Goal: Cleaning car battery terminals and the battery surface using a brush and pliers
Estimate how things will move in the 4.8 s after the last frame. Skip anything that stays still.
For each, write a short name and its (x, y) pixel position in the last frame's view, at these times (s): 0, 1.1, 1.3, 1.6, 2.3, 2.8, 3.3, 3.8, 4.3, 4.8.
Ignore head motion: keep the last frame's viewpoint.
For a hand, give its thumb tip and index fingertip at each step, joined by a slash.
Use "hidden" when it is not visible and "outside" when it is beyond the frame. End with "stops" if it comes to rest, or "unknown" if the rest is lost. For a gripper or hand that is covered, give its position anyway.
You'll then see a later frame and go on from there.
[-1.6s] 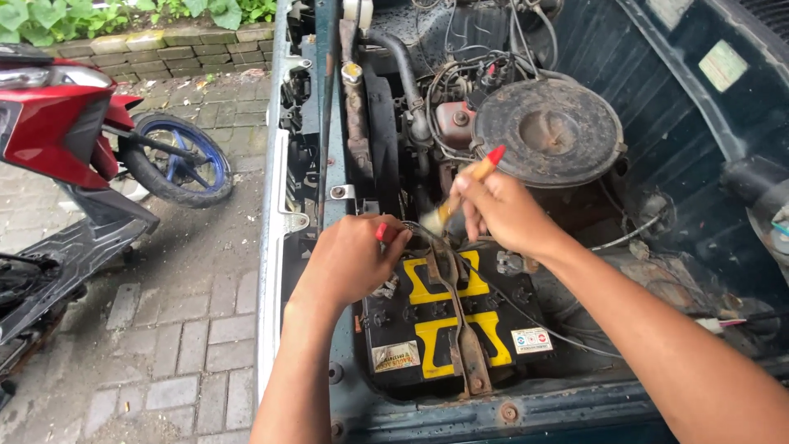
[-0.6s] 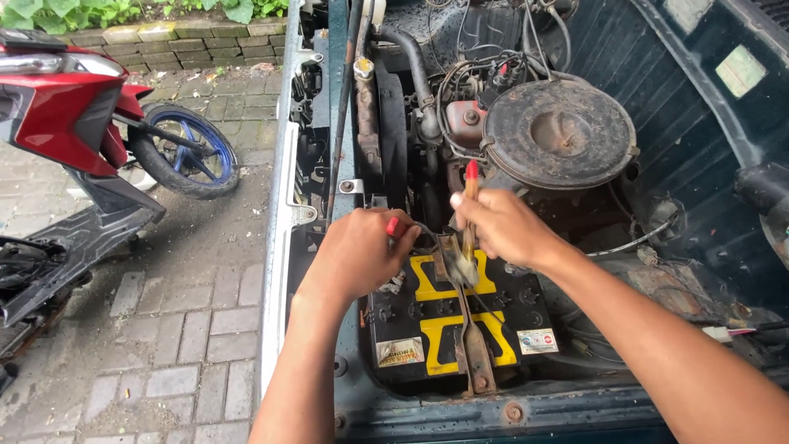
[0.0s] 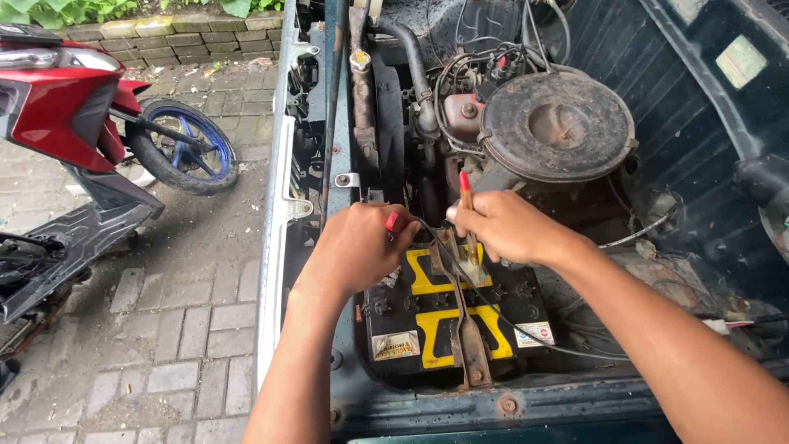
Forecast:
wooden paintbrush with red tip: (470, 220) (463, 219) (462, 220) (460, 226) (456, 228) (454, 229) (453, 230) (453, 232) (453, 231) (472, 210)
red-handled brush with black bristles: (393, 228) (411, 237) (408, 236) (404, 233) (391, 231) (401, 241) (396, 227) (395, 225) (396, 222) (403, 245)
left hand: (410, 229)/(408, 226) (426, 239)/(424, 237) (421, 234)/(416, 246) (413, 220)/(409, 244) (399, 220)/(400, 234) (409, 235)/(415, 239) (406, 219)/(405, 230) (404, 217)/(401, 226) (405, 213)/(396, 219) (408, 235)/(414, 252)
right hand: (458, 213)/(464, 240) (457, 214)/(477, 236) (463, 219)/(480, 237) (461, 221)/(470, 233) (457, 230)/(461, 229) (456, 232)/(463, 237) (459, 234)/(467, 241) (459, 235)/(467, 242) (459, 235)/(469, 244) (469, 198)/(495, 222)

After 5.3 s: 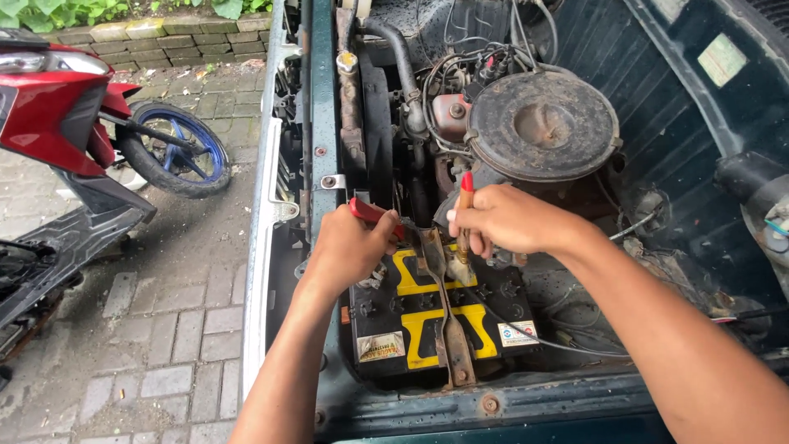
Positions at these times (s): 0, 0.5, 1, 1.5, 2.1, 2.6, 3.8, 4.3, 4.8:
wooden paintbrush with red tip: (464, 226) (461, 219) (466, 228) (462, 192) (398, 256) (409, 249) (415, 271) (406, 301) (410, 261)
red-handled brush with black bristles: (385, 223) (374, 226) (389, 242) (391, 242) (365, 207) (352, 203) stops
thin black cable: (482, 303) (482, 303) (482, 303) (482, 303) (411, 229) (395, 222) (412, 229) (413, 235) (401, 227)
left hand: (398, 216)/(388, 230) (382, 216)/(384, 228) (397, 232)/(399, 246) (402, 236)/(402, 259) (367, 192)/(371, 209) (358, 184)/(361, 222) (360, 185)/(356, 225) stops
right hand: (446, 214)/(470, 254) (449, 216)/(467, 252) (455, 222)/(466, 255) (453, 196)/(462, 222) (395, 258)/(404, 272) (408, 253)/(432, 280) (407, 281)/(417, 268) (392, 322)/(417, 325) (408, 275)/(407, 266)

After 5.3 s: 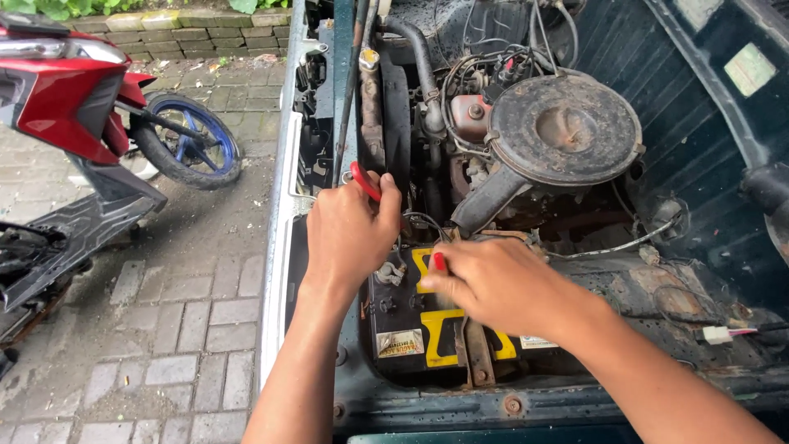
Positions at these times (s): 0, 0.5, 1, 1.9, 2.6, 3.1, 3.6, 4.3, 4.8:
wooden paintbrush with red tip: (441, 279) (464, 318) (447, 276) (467, 253) (500, 227) (528, 214) (492, 233) (510, 214) (513, 236)
red-handled brush with black bristles: (377, 197) (379, 197) (387, 201) (413, 218) (404, 265) (466, 135) (447, 144) (453, 184) (467, 197)
thin black cable: (436, 227) (440, 230) (435, 226) (515, 319) (514, 304) (511, 307) (522, 300) (516, 291) (510, 292)
left hand: (386, 179)/(380, 221) (385, 182)/(378, 223) (402, 189)/(393, 214) (424, 208)/(410, 239) (425, 244)/(419, 280) (481, 131)/(460, 160) (461, 125)/(451, 177) (467, 163)/(457, 200) (485, 180)/(468, 208)
right hand: (420, 271)/(445, 287) (438, 301)/(463, 324) (440, 277)/(450, 277) (459, 266)/(494, 285) (495, 232)/(483, 228) (522, 212)/(514, 213) (489, 240)/(480, 224) (501, 212)/(491, 223) (503, 231)/(524, 251)

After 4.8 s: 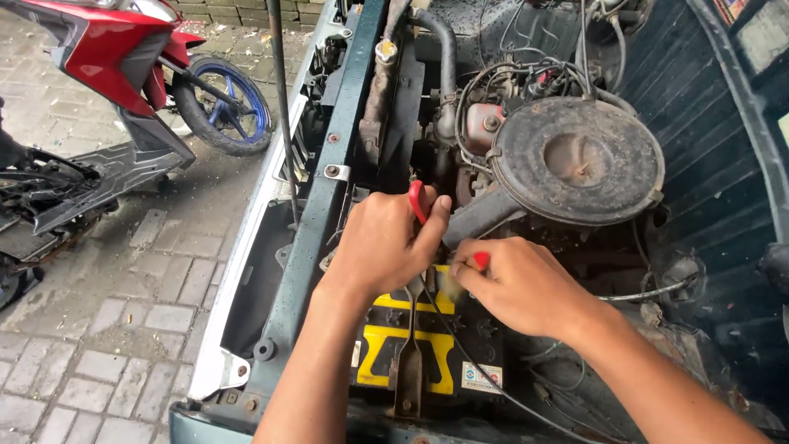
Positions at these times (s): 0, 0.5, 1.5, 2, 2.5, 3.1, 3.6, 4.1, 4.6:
wooden paintbrush with red tip: (467, 271) (473, 260) (511, 248) (521, 222) (509, 221) (437, 300) (460, 290) (467, 255) (458, 268)
red-handled brush with black bristles: (423, 220) (429, 224) (434, 227) (447, 256) (432, 253) (367, 201) (383, 194) (385, 196) (358, 226)
thin black cable: (450, 331) (456, 333) (449, 334) (450, 337) (449, 338) (446, 348) (418, 293) (438, 319) (457, 348)
left hand: (443, 206)/(424, 232) (446, 210)/(429, 235) (452, 227)/(429, 256) (466, 245)/(457, 276) (445, 241)/(439, 283) (380, 173)/(363, 226) (387, 166)/(388, 203) (395, 175)/(389, 206) (377, 187)/(356, 242)
right hand: (457, 263)/(475, 290) (466, 251)/(481, 285) (505, 251)/(508, 259) (517, 225)/(508, 229) (510, 227)/(497, 224) (421, 307)/(423, 313) (451, 271)/(449, 287) (460, 249)/(452, 264) (452, 271)/(440, 284)

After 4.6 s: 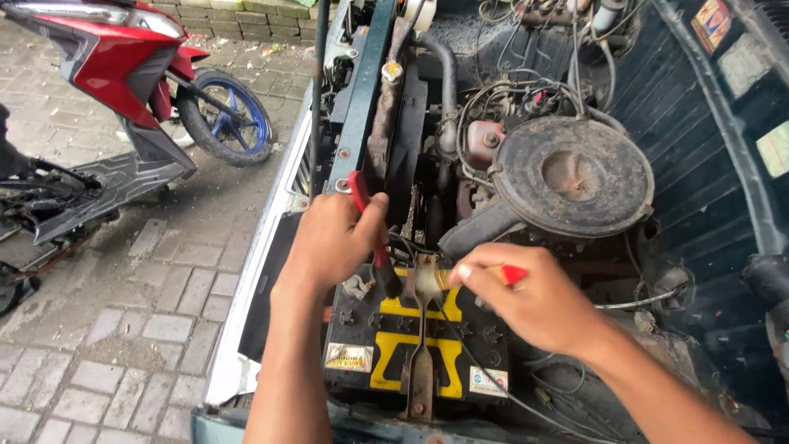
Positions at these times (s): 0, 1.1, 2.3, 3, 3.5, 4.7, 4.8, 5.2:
wooden paintbrush with red tip: (470, 277) (474, 315) (477, 309) (454, 322) (468, 323) (466, 331) (470, 353) (465, 340)
red-handled brush with black bristles: (375, 238) (371, 264) (384, 266) (381, 259) (383, 264) (395, 265) stops
thin black cable: (466, 350) (466, 350) (466, 350) (466, 350) (466, 350) (441, 308) stops
left hand: (393, 201)/(373, 253) (383, 255)/(376, 277) (405, 254)/(386, 258) (394, 240)/(378, 261) (397, 244)/(382, 254) (416, 250)/(400, 273) (418, 252)/(390, 277) (413, 256)/(400, 277)
right hand: (465, 281)/(453, 292) (473, 312)/(473, 335) (478, 305)/(481, 329) (436, 320)/(442, 344) (453, 320)/(466, 346) (455, 327)/(470, 356) (464, 350)/(472, 380) (452, 336)/(466, 365)

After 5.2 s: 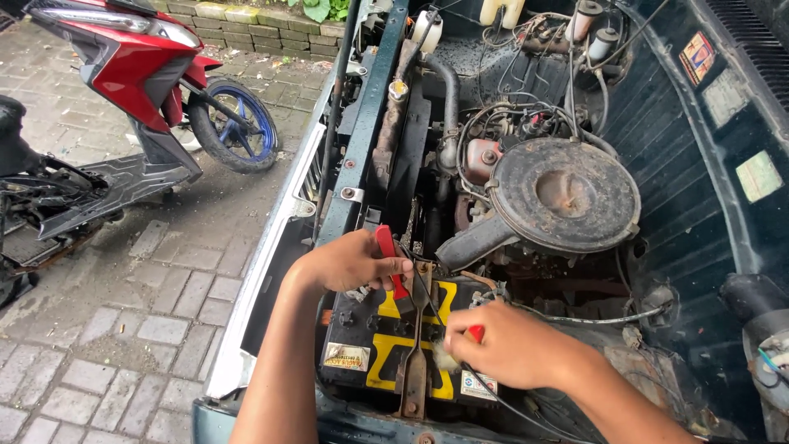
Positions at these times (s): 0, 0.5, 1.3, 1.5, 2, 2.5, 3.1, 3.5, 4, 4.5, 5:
wooden paintbrush with red tip: (460, 347) (453, 333) (414, 373) (414, 351) (390, 387) (411, 365) (397, 354) (374, 372) (431, 315) (434, 299) (419, 321)
red-handled brush with black bristles: (393, 271) (392, 273) (367, 257) (367, 256) (371, 258) (371, 257) (372, 255) (370, 256) (371, 287) (396, 288) (420, 309)
thin black cable: (438, 314) (434, 310) (430, 303) (428, 301) (427, 306) (425, 302) (426, 302) (425, 304) (465, 372) (470, 385) hidden
left hand: (414, 265)/(400, 285) (410, 265)/(393, 286) (383, 223)/(388, 242) (384, 222)/(388, 242) (386, 223)/(391, 239) (386, 221)/(396, 238) (386, 220)/(395, 236) (385, 220)/(395, 236) (387, 268)/(382, 274) (411, 275)/(408, 274) (404, 310)/(404, 282)
right hand: (448, 342)/(461, 371) (440, 333)/(443, 355) (408, 379)/(390, 383) (402, 359)/(387, 346) (383, 396)/(367, 392) (408, 370)/(406, 385) (390, 358)/(375, 361) (372, 389)/(351, 379) (416, 305)/(421, 332) (428, 296)/(428, 319) (404, 337)/(419, 343)

